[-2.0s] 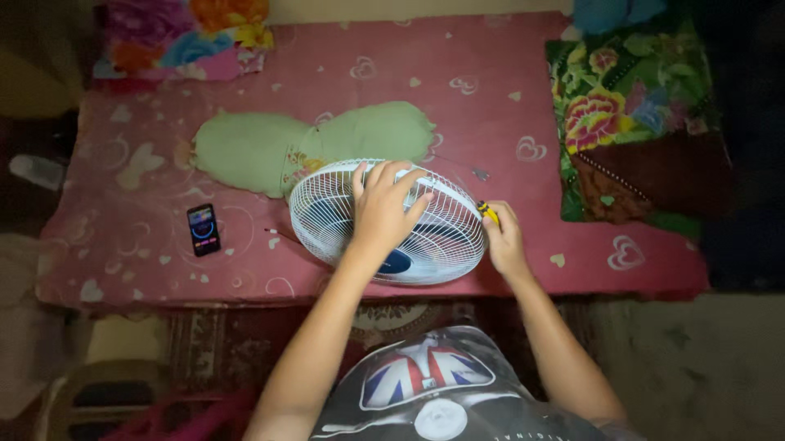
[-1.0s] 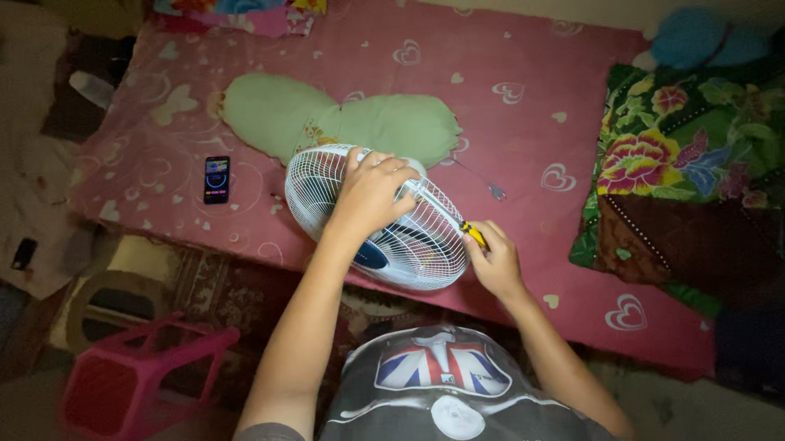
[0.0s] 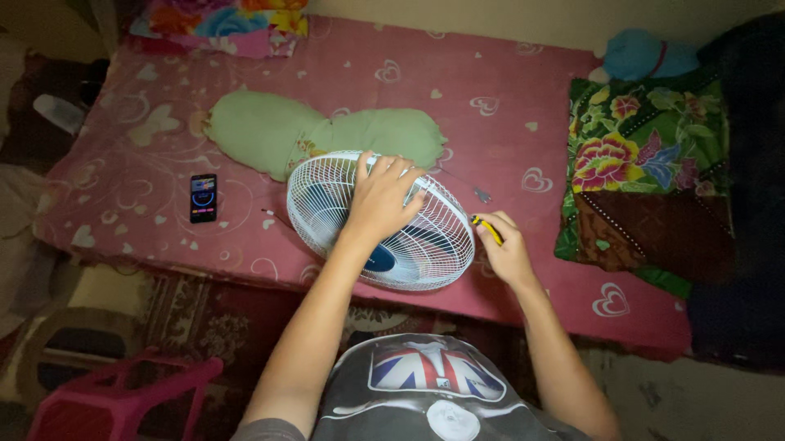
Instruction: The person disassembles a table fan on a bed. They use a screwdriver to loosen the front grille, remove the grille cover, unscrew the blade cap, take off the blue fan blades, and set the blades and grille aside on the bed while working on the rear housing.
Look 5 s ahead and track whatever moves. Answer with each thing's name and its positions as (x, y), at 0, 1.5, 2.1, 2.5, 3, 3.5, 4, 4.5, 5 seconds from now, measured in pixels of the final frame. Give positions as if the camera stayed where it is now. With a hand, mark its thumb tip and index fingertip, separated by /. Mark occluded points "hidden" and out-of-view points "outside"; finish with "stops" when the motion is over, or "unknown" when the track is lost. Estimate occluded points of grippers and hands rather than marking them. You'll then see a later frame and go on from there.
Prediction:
right hand: (480, 227)/(478, 217) (467, 230)/(471, 219) (464, 222)/(467, 216) (474, 225)/(469, 215) (476, 226)/(474, 215) (468, 228)/(467, 214) (498, 214)/(482, 224) (486, 220)/(487, 220) (488, 220)/(483, 220)

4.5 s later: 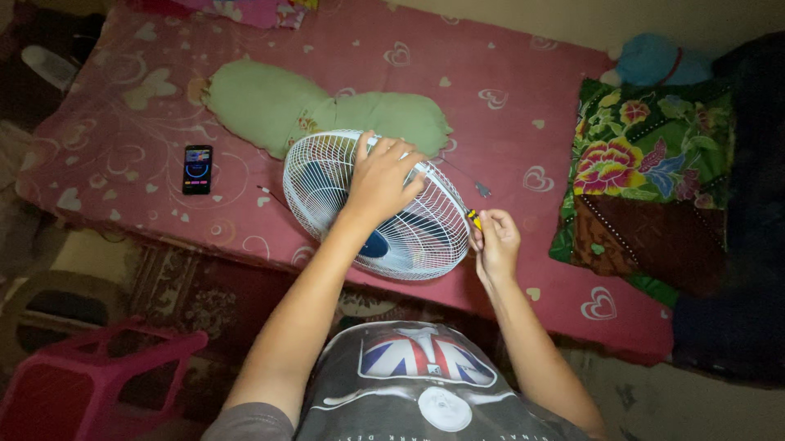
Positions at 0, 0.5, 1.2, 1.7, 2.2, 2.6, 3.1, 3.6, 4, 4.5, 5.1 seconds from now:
right hand: (484, 215)/(485, 215) (486, 215)/(480, 214) (481, 216)/(480, 213) (481, 217)/(471, 218) (481, 217)/(475, 213) (481, 219)/(476, 215) (470, 225)/(470, 216) (474, 222)/(468, 216) (464, 229)/(471, 213) (471, 220)/(461, 219) (461, 224)/(467, 216)

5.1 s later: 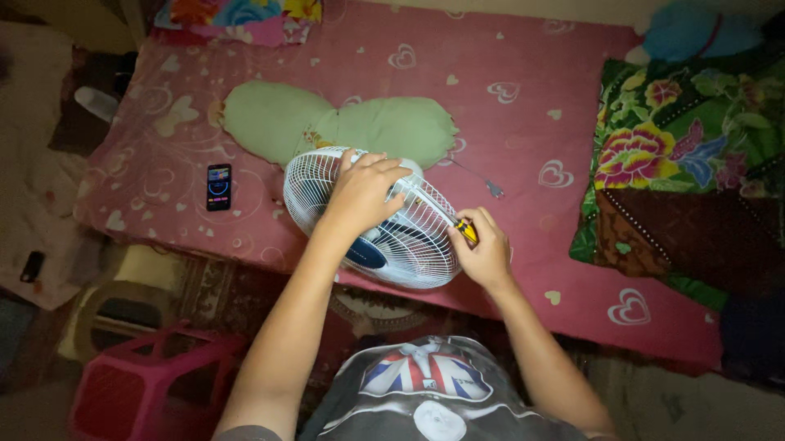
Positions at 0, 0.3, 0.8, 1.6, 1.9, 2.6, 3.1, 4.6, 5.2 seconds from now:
left hand: (402, 198)/(408, 172) (403, 195)/(406, 171) (401, 193)/(406, 169) (398, 187)/(403, 166) stops
right hand: (455, 230)/(462, 221) (469, 231)/(464, 236) (458, 232)/(463, 220) (465, 219)/(461, 209) (456, 222)/(457, 205) (456, 223)/(453, 215) stops

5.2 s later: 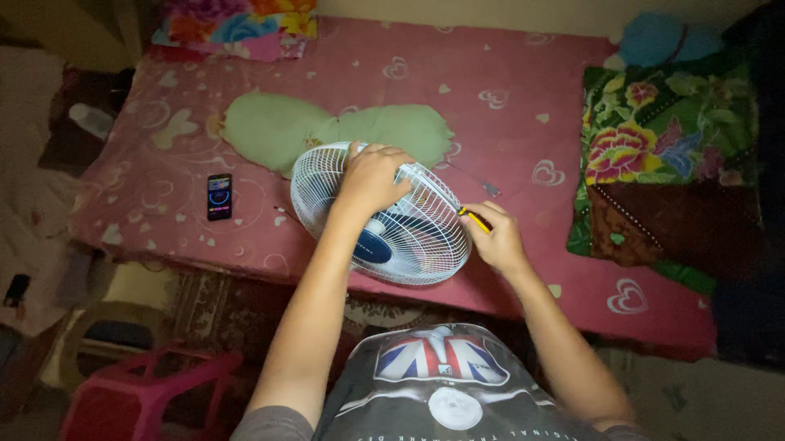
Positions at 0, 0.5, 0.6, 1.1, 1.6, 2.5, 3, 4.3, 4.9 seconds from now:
right hand: (463, 220)/(464, 209) (461, 212)/(462, 203) (463, 213)/(463, 202) (463, 215)/(459, 207) (469, 216)/(466, 206) (460, 213)/(462, 204) (451, 215)/(456, 204) (456, 213)/(453, 198) (451, 207)/(457, 204)

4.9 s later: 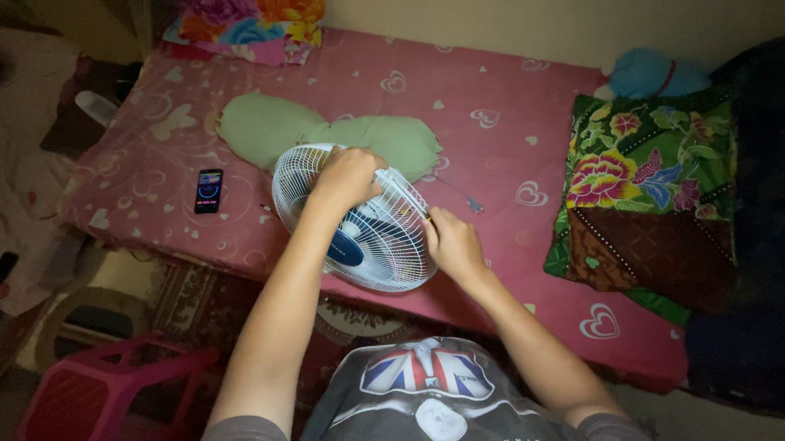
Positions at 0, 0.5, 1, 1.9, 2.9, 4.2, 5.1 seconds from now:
yellow and black screwdriver: (428, 217) (427, 220) (433, 223) (437, 219) (440, 218) (430, 225) (437, 231)
right hand: (424, 221)/(431, 218) (428, 226)/(423, 207) (434, 231)/(431, 218) (438, 226)/(437, 214) (441, 226)/(442, 212) (432, 229)/(428, 221) (432, 232)/(434, 223)

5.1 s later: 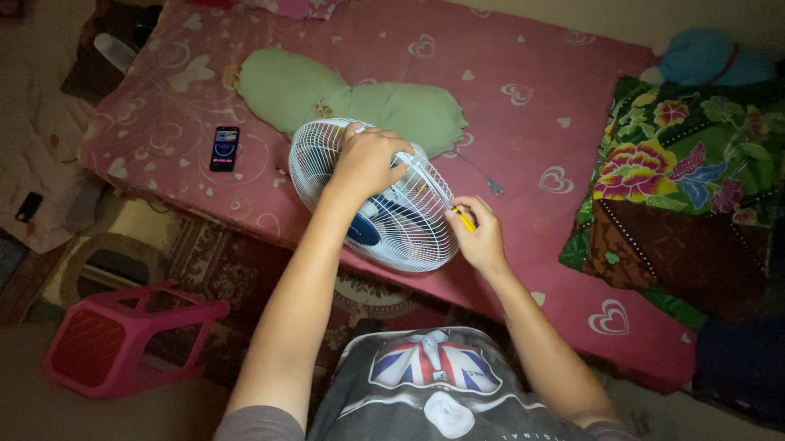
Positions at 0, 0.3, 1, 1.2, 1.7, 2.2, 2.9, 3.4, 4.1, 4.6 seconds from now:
yellow and black screwdriver: (459, 212) (459, 210) (494, 215) (489, 237) (486, 243) (466, 197) (483, 240) (494, 239) stops
table fan body with blue blades: (381, 192) (383, 193) (383, 193) (387, 191) (394, 184) (390, 184) (396, 178) (387, 186) (386, 187) (387, 179)
left hand: (406, 169)/(408, 155) (407, 169)/(411, 157) (397, 172)/(413, 155) (394, 172)/(412, 156) (387, 174)/(405, 159) (402, 166)/(412, 148) (394, 169)/(401, 143) (373, 170)/(368, 148) (359, 185)/(355, 180) (335, 188)/(328, 176)
right hand: (452, 212)/(455, 203) (458, 212)/(453, 209) (489, 215)/(492, 209) (490, 228)/(486, 228) (477, 236)/(478, 234) (464, 204)/(459, 190) (481, 234)/(484, 219) (419, 171)/(403, 155) (417, 173)/(405, 158) (424, 162)/(410, 140)

